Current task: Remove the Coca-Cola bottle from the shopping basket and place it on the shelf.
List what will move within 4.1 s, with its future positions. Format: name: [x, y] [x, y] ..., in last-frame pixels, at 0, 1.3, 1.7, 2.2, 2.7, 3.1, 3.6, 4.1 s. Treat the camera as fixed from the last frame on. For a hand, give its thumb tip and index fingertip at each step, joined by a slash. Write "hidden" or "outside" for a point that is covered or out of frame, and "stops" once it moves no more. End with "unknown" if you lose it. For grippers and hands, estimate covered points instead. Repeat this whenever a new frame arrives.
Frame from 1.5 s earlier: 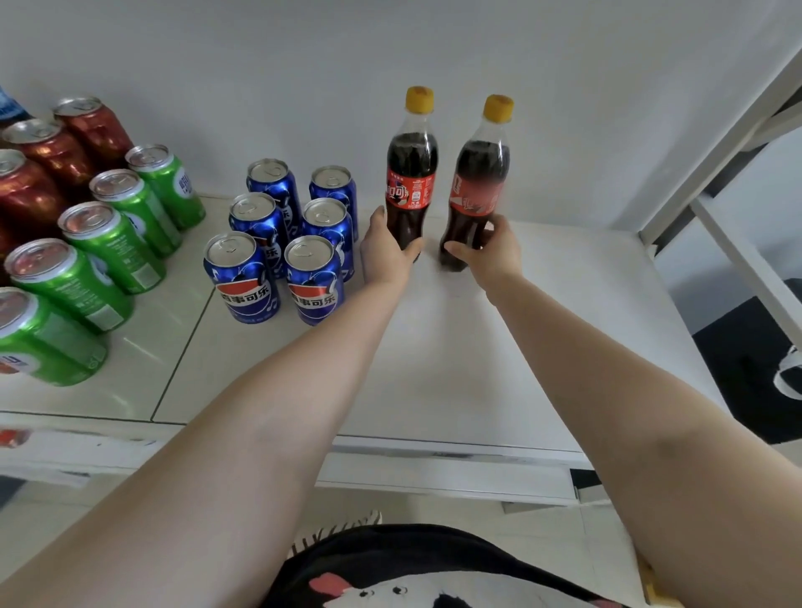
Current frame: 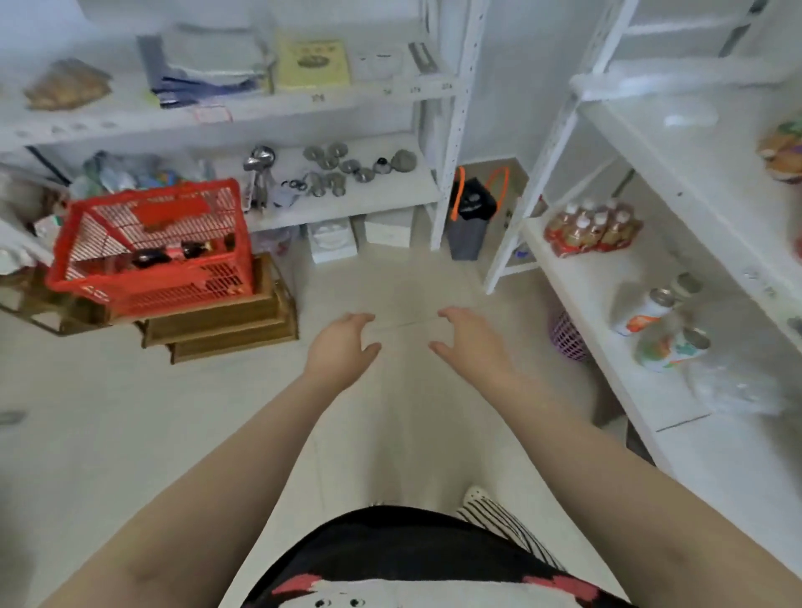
Coca-Cola bottle with yellow cap: [169, 255] [169, 255] [169, 255] [173, 253] [185, 265] [145, 238] [124, 199] [180, 253]
Coca-Cola bottle with yellow cap: hidden [188, 271] [188, 271] [189, 268] [207, 287] [146, 243] [103, 201] [157, 277]
left hand: [378, 342]/[371, 313] [90, 229]/[89, 219] [102, 225]/[103, 217] [149, 245]/[148, 241] [157, 266]/[156, 253] [116, 234]/[118, 235] [69, 189]/[82, 193] [110, 230]/[138, 243]
right hand: [431, 341]/[442, 311] [129, 225]/[147, 212] [138, 223]/[160, 229] [170, 254]/[174, 267] [192, 267]/[198, 281] [133, 228]/[131, 238] [67, 191]/[79, 195] [103, 256]/[141, 266]

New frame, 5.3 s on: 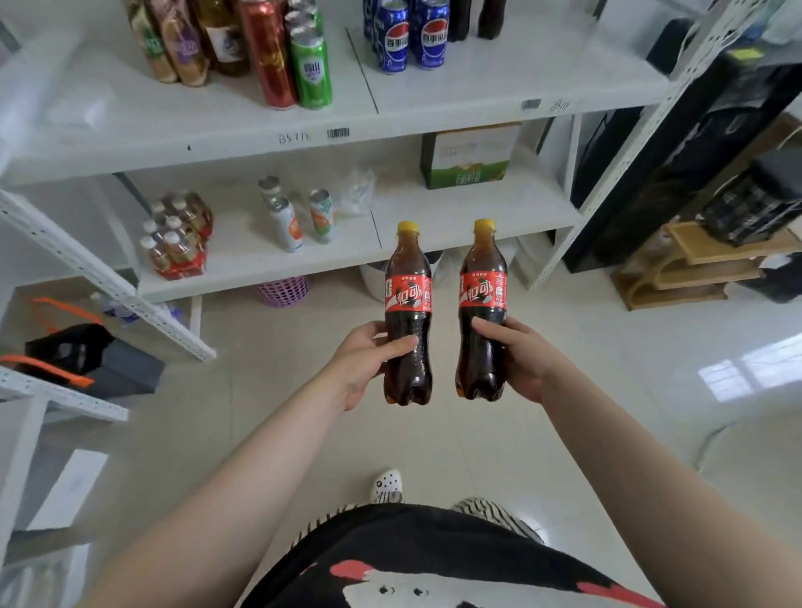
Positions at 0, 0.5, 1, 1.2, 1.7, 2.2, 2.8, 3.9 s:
Coca-Cola bottle with yellow cap: [407, 313] [465, 154] [499, 8] outside outside outside outside outside
Coca-Cola bottle with yellow cap: [482, 311] [514, 159] [550, 20] outside outside outside outside outside
left hand: [415, 340]/[408, 327] [471, 178]/[462, 171] [508, 44]/[488, 31] [501, 16]/outside [485, 16]/outside [483, 23]/[463, 12] [482, 24]/[462, 12] [485, 55]/[463, 44]
right hand: [470, 325]/[468, 317] [506, 170]/[502, 172] [541, 40]/[537, 37] [531, 18]/[531, 4] [515, 17]/outside [508, 18]/[514, 6] [506, 19]/[511, 7] [514, 43]/[521, 36]

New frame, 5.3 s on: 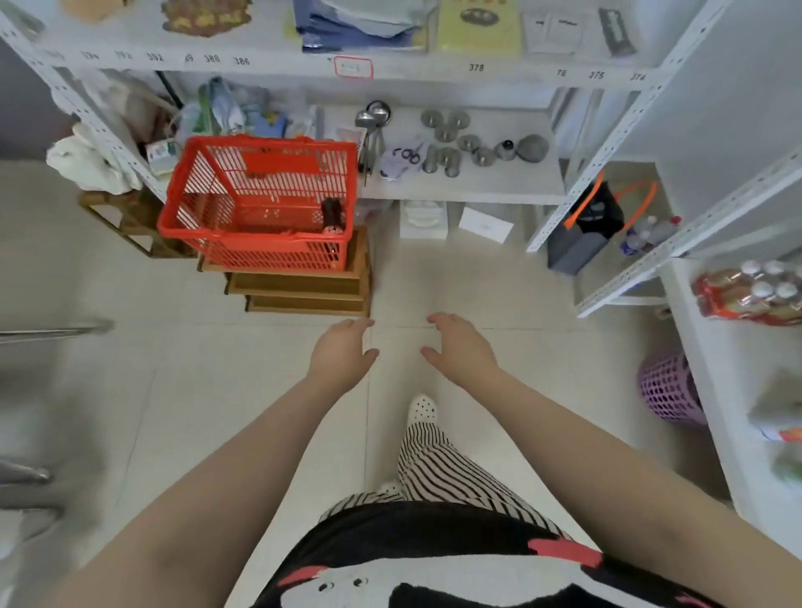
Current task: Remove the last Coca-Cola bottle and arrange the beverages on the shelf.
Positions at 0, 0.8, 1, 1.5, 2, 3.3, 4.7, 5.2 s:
Coca-Cola bottle with yellow cap: [332, 217] [332, 217] [332, 217] [332, 217] [332, 228] [318, 216] outside outside
left hand: [375, 346]/[370, 316] [294, 210]/[293, 196] [269, 185]/[275, 176] [304, 190]/[303, 191] [339, 212]/[325, 216] [277, 226]/[304, 222] outside outside
right hand: [424, 346]/[431, 316] [323, 204]/[334, 193] [305, 191]/[318, 184] [306, 211]/[305, 215] [335, 236]/[331, 245] [319, 195]/[353, 208] outside outside

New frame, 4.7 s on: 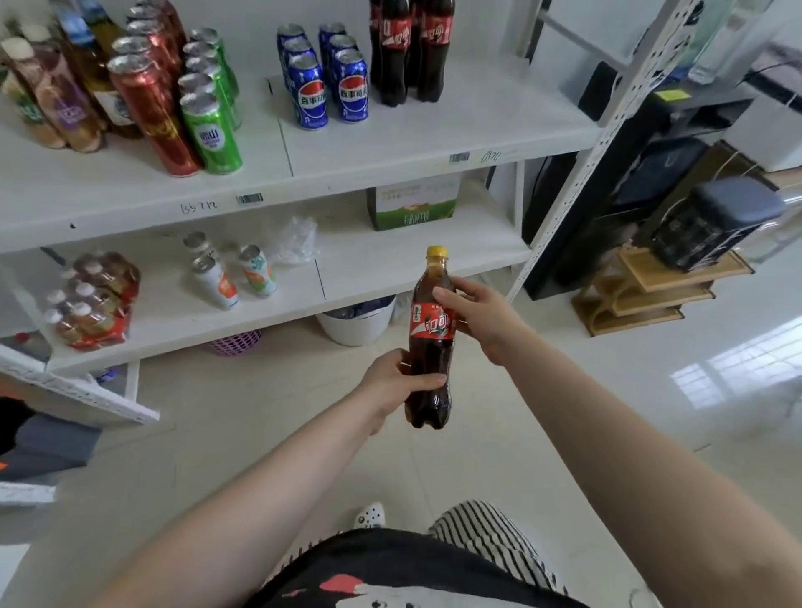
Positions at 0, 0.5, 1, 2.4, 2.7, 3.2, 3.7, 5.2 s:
Coca-Cola bottle with yellow cap: [431, 338] [474, 204] [433, 56] [407, 48] [402, 46] stops
left hand: [447, 377]/[427, 364] [495, 231]/[472, 232] [447, 102]/[425, 90] [420, 5]/outside [414, 1]/outside outside outside outside
right hand: [433, 294]/[440, 281] [475, 162]/[470, 157] [443, 27]/[435, 8] [397, 81]/[403, 51] [393, 81]/[399, 55] [391, 78]/[399, 55] [428, 84]/[435, 78] [426, 54]/[436, 51]

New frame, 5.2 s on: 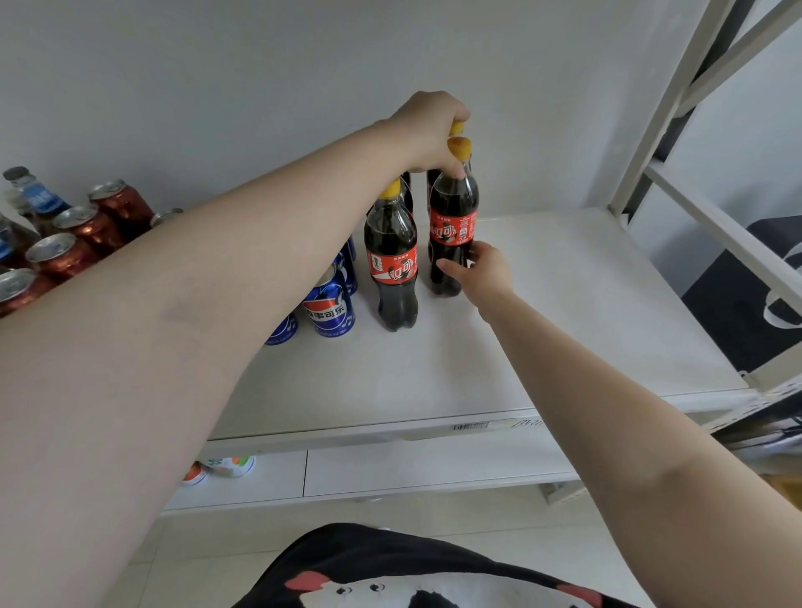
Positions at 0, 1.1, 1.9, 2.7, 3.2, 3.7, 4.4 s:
blue Pepsi can: [282, 330] [282, 330] [282, 330] [282, 330] [282, 330] [282, 330] [274, 295]
left hand: [461, 173]/[460, 125] [311, 268]/[311, 222] [308, 254]/[313, 230] [302, 248]/[310, 230] [283, 241]/[285, 216] [252, 244]/[248, 249] [258, 240]/[256, 247]
right hand: [440, 260]/[463, 244] [301, 299]/[353, 295] [307, 287]/[346, 282] [312, 286]/[347, 280] [308, 299]/[357, 296] [232, 302]/[284, 307] [228, 290]/[280, 292]

